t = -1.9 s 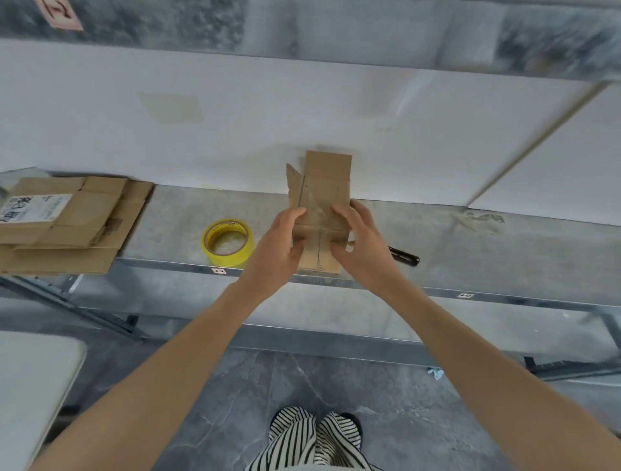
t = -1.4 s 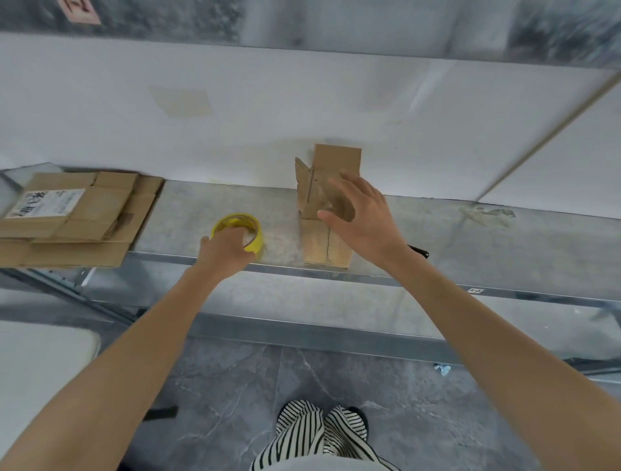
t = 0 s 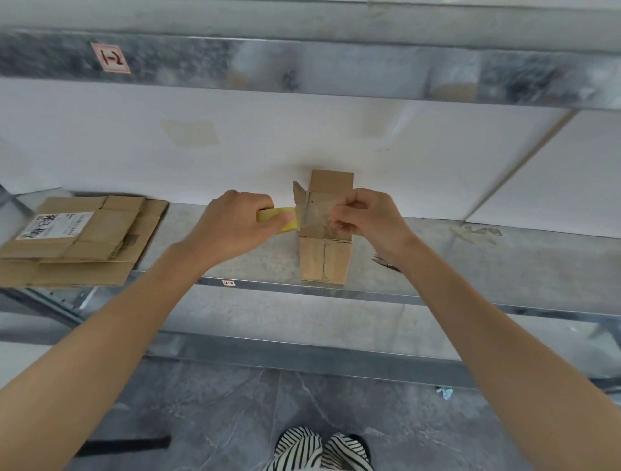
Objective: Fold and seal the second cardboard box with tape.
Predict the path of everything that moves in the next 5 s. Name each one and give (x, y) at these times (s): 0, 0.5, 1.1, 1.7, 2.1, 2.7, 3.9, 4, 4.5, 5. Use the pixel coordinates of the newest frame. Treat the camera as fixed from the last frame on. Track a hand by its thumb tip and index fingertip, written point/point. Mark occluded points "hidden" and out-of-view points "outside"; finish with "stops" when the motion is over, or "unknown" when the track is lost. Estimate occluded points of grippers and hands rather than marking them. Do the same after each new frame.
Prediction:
small plain cardboard box: (325, 228) (325, 228) (325, 228) (325, 228) (325, 226) (317, 217) stops
yellow tape roll: (275, 219) (263, 247) (275, 231) (287, 241) (278, 254) (323, 278) stops
black thread snips: (386, 263) (386, 263) (386, 263) (386, 263) (386, 263) (386, 263) (396, 263) (392, 265) (363, 256) (358, 257)
left hand: (286, 209)/(261, 226) (268, 222)/(247, 242) (285, 219)/(267, 232) (292, 230)/(279, 242) (294, 241)/(301, 238) (332, 252)/(336, 244) (332, 252)/(340, 252) stops
right hand: (332, 213)/(336, 211) (357, 226)/(360, 229) (369, 238)/(370, 242) (362, 245)/(357, 238) (336, 227)/(342, 207) (345, 216)/(336, 197) (394, 273)/(399, 269) (394, 271)/(399, 274) (367, 259)/(359, 264) (364, 256)/(361, 270)

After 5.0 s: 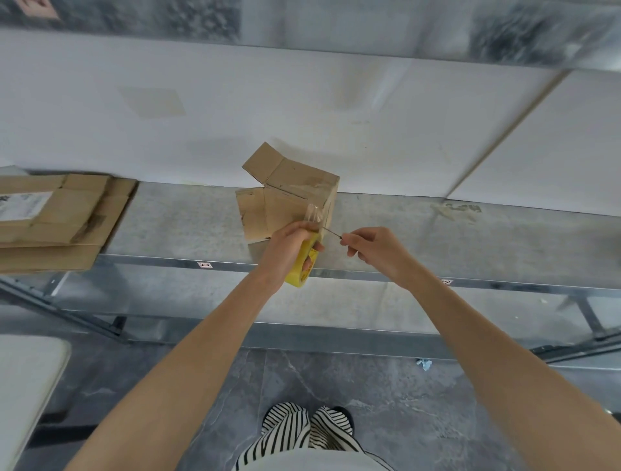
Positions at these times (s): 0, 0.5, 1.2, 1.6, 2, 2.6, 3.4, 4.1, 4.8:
small plain cardboard box: (294, 200) (294, 200) (294, 200) (291, 199) (299, 200) (305, 200) stops
yellow tape roll: (303, 260) (303, 259) (305, 237) (298, 237) (271, 246) (204, 226) (219, 236) stops
black thread snips: (335, 234) (327, 231) (353, 235) (366, 238) stops
left hand: (309, 234)/(321, 229) (311, 234)/(323, 231) (321, 235)/(318, 227) (307, 236)/(314, 228) (274, 238)/(287, 237) (235, 223)/(234, 219) (253, 214)/(253, 218) (271, 194)/(278, 184) (306, 198)/(286, 187)
right hand: (343, 234)/(340, 248) (332, 228)/(330, 242) (355, 228)/(359, 217) (315, 184)/(306, 169) (324, 184)/(318, 168) (316, 192)/(323, 171) (318, 192)/(320, 172) (326, 189)/(318, 179) (318, 206)/(318, 179)

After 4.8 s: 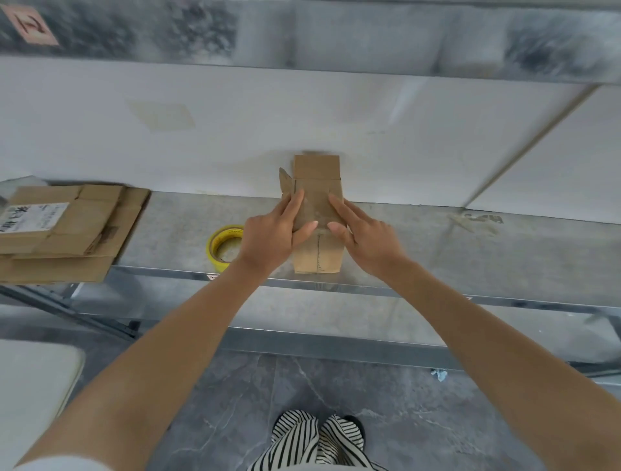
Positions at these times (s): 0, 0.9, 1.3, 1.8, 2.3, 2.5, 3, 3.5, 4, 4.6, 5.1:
small plain cardboard box: (317, 215) (318, 218) (319, 216) (319, 215) (322, 246) (317, 246) (310, 249) (321, 237) (458, 240) outside outside
left hand: (316, 214)/(296, 200) (305, 238)/(304, 189) (314, 229)/(306, 191) (299, 226)/(283, 178) (313, 261)/(284, 206) (297, 257)/(278, 213) (268, 250)/(274, 223) (274, 228)/(272, 198) (373, 228)/(377, 203) (618, 265)/(608, 236) outside
right hand: (329, 222)/(329, 193) (338, 232)/(332, 196) (331, 230)/(331, 197) (330, 235)/(351, 187) (357, 233)/(351, 233) (362, 222)/(348, 232) (357, 233)/(341, 204) (379, 237)/(371, 206) (517, 256)/(516, 222) outside outside

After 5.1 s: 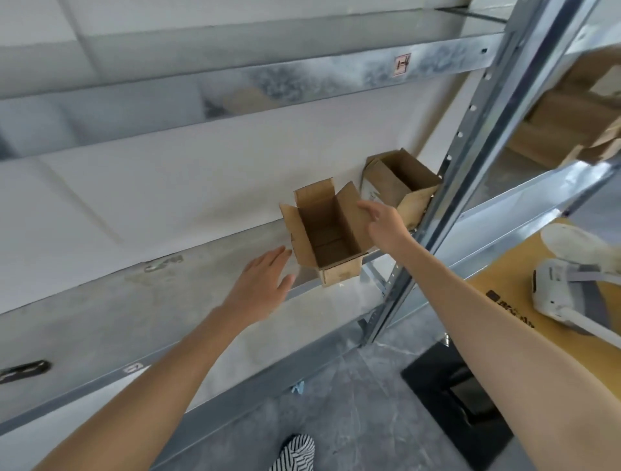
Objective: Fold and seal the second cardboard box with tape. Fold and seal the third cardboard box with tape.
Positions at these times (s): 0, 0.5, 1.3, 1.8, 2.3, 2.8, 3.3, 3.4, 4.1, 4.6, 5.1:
small plain cardboard box: (328, 234) (345, 197) (369, 192) (363, 213) hidden hidden hidden hidden hidden hidden hidden
left hand: (294, 268)/(291, 243) (347, 245)/(331, 219) (356, 227)/(342, 198) (191, 255)/(182, 235) outside unknown
right hand: (370, 224)/(358, 201) (380, 186)/(368, 162) (393, 192)/(398, 171) (252, 226)/(252, 200) outside outside outside outside outside outside outside

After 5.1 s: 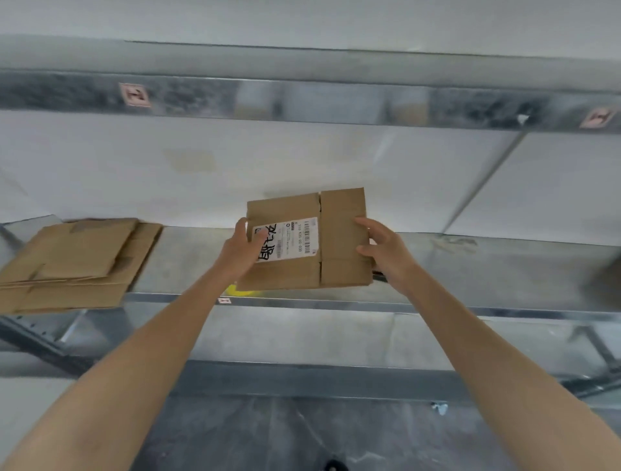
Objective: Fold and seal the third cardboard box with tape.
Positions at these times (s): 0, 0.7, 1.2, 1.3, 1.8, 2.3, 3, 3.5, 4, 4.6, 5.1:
yellow tape roll: (241, 290) (241, 290) (241, 290) (241, 290) (241, 290) (241, 290) (235, 244) (284, 223) (299, 221) (285, 220) (285, 219)
cardboard box with white shipping label: (306, 241) (317, 238) (302, 253) (302, 256) (302, 257) (303, 259) stops
left hand: (267, 229)/(248, 218) (300, 238)/(279, 219) (272, 232)/(271, 236) (275, 241)/(261, 224) (276, 247)/(278, 228) (282, 240)/(279, 228) (240, 257)/(236, 260) (291, 230)/(295, 224) (298, 223)/(292, 228) (301, 216)/(292, 218) (298, 216)/(286, 219)
right hand: (360, 250)/(353, 221) (338, 255)/(352, 206) (326, 238)/(327, 242) (324, 246)/(335, 232) (329, 250)/(327, 235) (297, 239)/(297, 223) (298, 242)/(296, 226) (311, 230)/(302, 226) (312, 224)/(313, 226) (316, 225)/(320, 224) (312, 220)/(318, 221)

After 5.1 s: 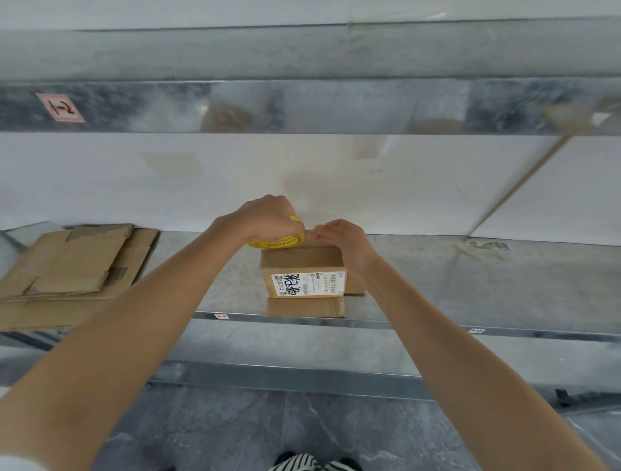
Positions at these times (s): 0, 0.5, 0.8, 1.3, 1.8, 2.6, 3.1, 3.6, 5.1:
yellow tape roll: (279, 234) (288, 232) (275, 234) (284, 228) (281, 239) (303, 239) (306, 237) (301, 231) (234, 269)
left hand: (296, 228)/(281, 233) (292, 217)/(264, 228) (292, 217)/(259, 225) (302, 208)/(273, 219) (294, 215)/(275, 228) (320, 224)/(292, 232) (321, 224)/(291, 232) (315, 216)/(297, 233) (255, 252)/(247, 266)
right hand: (312, 232)/(319, 234) (327, 232)/(336, 231) (326, 235)/(339, 231) (334, 236)/(345, 232) (335, 230)/(342, 230) (362, 247)/(367, 244) (350, 259)/(359, 252) (301, 275)/(317, 219) (267, 282)/(295, 243)

